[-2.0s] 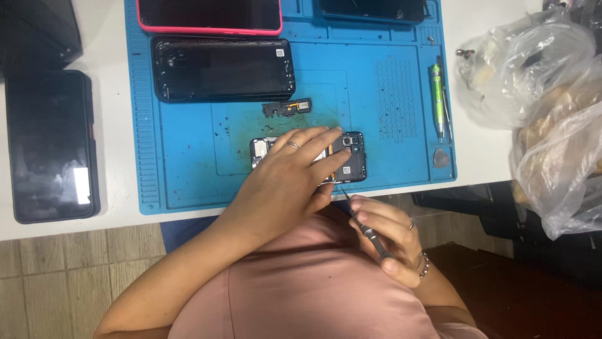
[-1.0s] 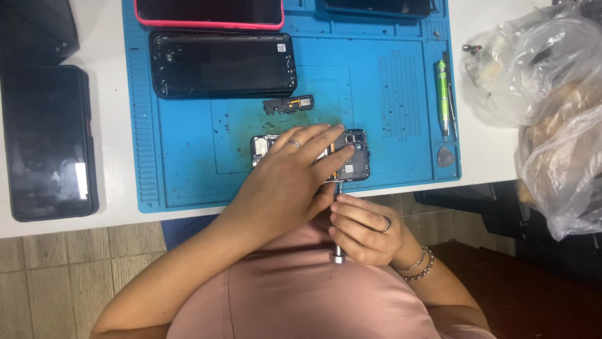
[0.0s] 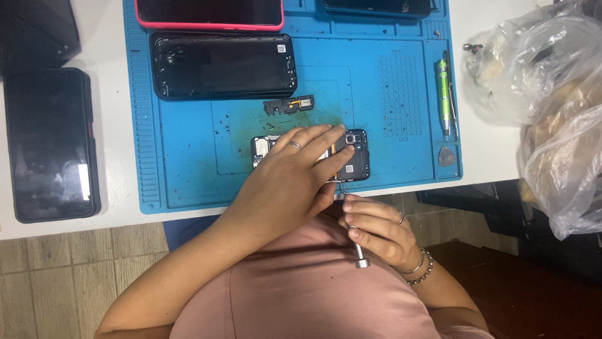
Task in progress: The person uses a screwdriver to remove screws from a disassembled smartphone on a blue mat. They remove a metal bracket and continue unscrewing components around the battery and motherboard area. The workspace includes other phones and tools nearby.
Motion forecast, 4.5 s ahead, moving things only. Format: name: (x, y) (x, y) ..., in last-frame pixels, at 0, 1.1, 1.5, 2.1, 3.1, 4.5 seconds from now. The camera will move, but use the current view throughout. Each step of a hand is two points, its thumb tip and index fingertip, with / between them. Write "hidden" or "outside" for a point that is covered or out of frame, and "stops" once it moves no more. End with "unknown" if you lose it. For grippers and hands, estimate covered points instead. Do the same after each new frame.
silver precision screwdriver: (355, 233) (389, 203) (412, 196) (445, 134) (436, 134) (435, 133)
left hand: (334, 182)/(351, 151) (315, 181)/(320, 173) (328, 184)/(350, 149) (341, 111)/(337, 113) (357, 180)/(372, 126) (360, 183)/(370, 115)
right hand: (345, 228)/(354, 230) (362, 207)/(395, 196) (389, 197)/(421, 191) (425, 135)/(504, 114) (410, 139)/(482, 113) (412, 139)/(481, 113)

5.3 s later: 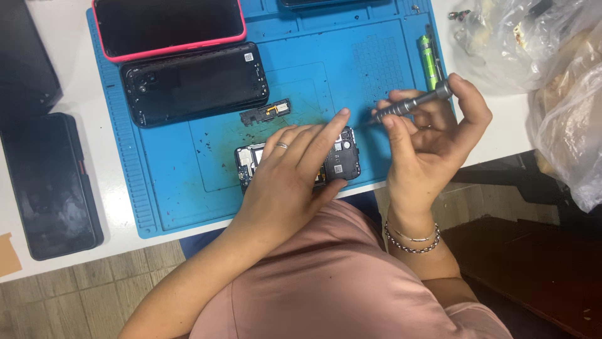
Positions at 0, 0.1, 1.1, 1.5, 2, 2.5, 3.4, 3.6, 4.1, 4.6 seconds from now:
silver precision screwdriver: (407, 105) (405, 104) (371, 100) (366, 102) (368, 96) (371, 96) (387, 104) (385, 104) (379, 107) (385, 103)
left hand: (346, 183)/(344, 114) (345, 183)/(343, 114) (345, 183)/(330, 103) (340, 183)/(331, 103) (341, 185)/(333, 103) (342, 186)/(334, 106) (343, 182)/(330, 103) (341, 185)/(331, 102) (341, 185)/(333, 105) (339, 183)/(341, 110)
right hand: (387, 111)/(453, 84) (382, 109)/(447, 81) (352, 112)/(401, 75) (341, 125)/(394, 77) (345, 115)/(395, 75) (349, 111)/(401, 66) (365, 109)/(423, 75) (365, 111)/(419, 75) (379, 114)/(407, 83) (379, 114)/(420, 75)

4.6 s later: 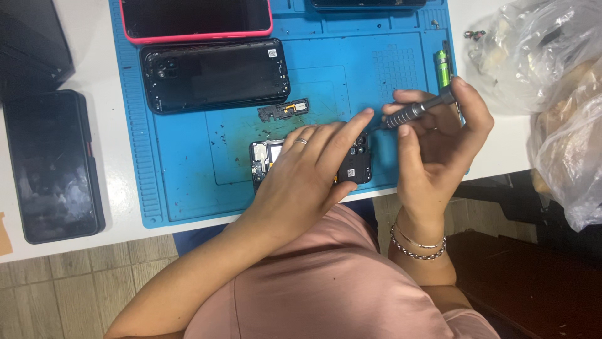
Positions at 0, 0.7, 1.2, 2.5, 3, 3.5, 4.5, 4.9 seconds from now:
silver precision screwdriver: (414, 111) (424, 144) (416, 148) (407, 150) (407, 146) (411, 150) (413, 147) (444, 149)
left hand: (353, 186)/(366, 114) (356, 184)/(366, 117) (357, 181)/(365, 118) (356, 186)/(354, 116) (357, 185)/(351, 122) (358, 186)/(353, 123) (359, 187)/(351, 125) (362, 187)/(356, 130)
right hand: (405, 122)/(453, 87) (395, 154)/(470, 121) (388, 160)/(457, 128) (380, 168)/(440, 129) (385, 161)/(436, 130) (389, 159)/(439, 127) (398, 165)/(444, 127) (441, 151)/(500, 120)

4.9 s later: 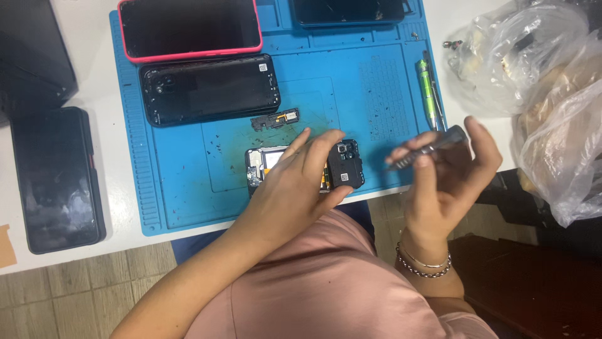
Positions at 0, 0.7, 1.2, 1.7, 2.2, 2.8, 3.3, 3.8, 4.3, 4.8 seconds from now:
silver precision screwdriver: (423, 152) (388, 189) (402, 175) (400, 115) (388, 75) (380, 90) (377, 90) (378, 86) stops
black motherboard cover bracket: (345, 165) (349, 162) (345, 145) (354, 108) (336, 97) (335, 98) (335, 96) (337, 98) (342, 100) (343, 99)
left hand: (351, 190)/(342, 138) (355, 189)/(344, 136) (354, 173)/(343, 110) (347, 106)/(333, 94) (316, 101)/(323, 91) (308, 97)/(315, 89) (309, 97)/(316, 94) (318, 99)/(325, 93) (318, 113)/(332, 98) (322, 103)/(336, 87)
right hand: (421, 154)/(471, 123) (369, 186)/(374, 174) (370, 170)/(381, 155) (371, 109)/(379, 109) (356, 83)/(361, 84) (353, 99)/(357, 89) (356, 96)/(359, 89) (358, 85)/(369, 95) (367, 85)/(379, 94) (368, 86)/(376, 95)

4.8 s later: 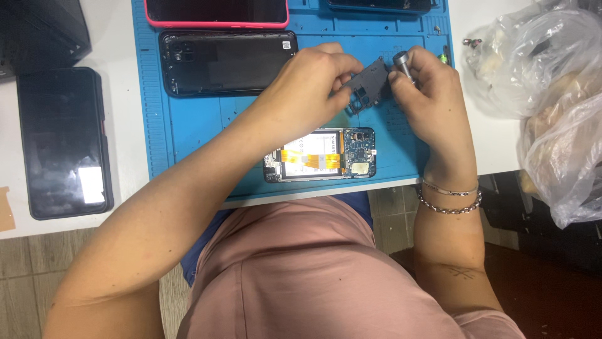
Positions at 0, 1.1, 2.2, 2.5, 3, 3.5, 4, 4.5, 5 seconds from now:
silver precision screwdriver: (405, 72) (404, 70) (413, 66) (434, 58) (439, 44) (445, 48) (445, 48) (431, 53) (432, 36)
black motherboard cover bracket: (368, 86) (366, 87) (368, 80) (386, 51) (394, 28) (402, 32) (400, 31) (383, 44) (365, 57)
left hand: (347, 88)/(362, 73) (341, 86)/(362, 67) (350, 79)/(361, 65) (347, 58)/(357, 32) (346, 72)/(364, 65) (320, 77)/(387, 49) (315, 89)/(384, 63) (316, 87)/(387, 66) (321, 64)/(360, 43)
right hand: (394, 74)/(401, 84) (392, 75)/(401, 84) (395, 67)/(402, 77) (410, 54)/(415, 61) (420, 34)/(422, 43) (425, 39)/(428, 48) (425, 39)/(428, 47) (409, 49)/(411, 53) (430, 41)/(417, 28)

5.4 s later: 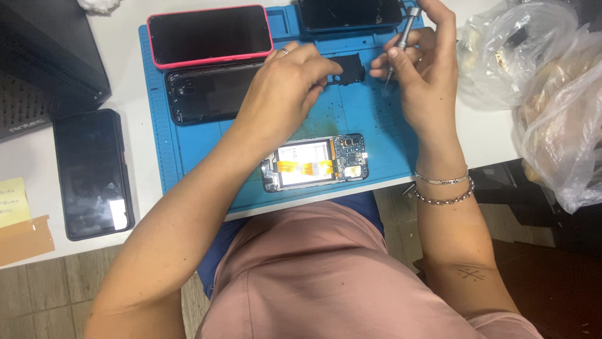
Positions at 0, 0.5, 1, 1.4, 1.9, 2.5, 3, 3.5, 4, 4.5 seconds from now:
silver precision screwdriver: (402, 44) (411, 43) (428, 40) (434, 40) (435, 43) (421, 57) (417, 60) (417, 61) (414, 62) (420, 62)
small black speaker module: hidden (276, 119) (276, 119) (305, 113) (307, 119) (284, 169) stops
left hand: (319, 87)/(339, 70) (337, 186)/(362, 130) (345, 172)/(361, 120) (305, 118)/(294, 109) (293, 127)/(305, 114) (282, 162)/(281, 148) (283, 165)/(283, 150) (288, 183)/(282, 151) (289, 185)/(282, 156) (288, 185)/(283, 157)
right hand: (390, 46)/(420, 2) (399, 42)/(431, 0) (423, 34)/outside (430, 32)/outside (431, 35)/outside (426, 37)/(460, 9) (425, 40)/(453, 20) (425, 41)/(451, 22) (422, 39)/(452, 18) (425, 43)/(469, 6)

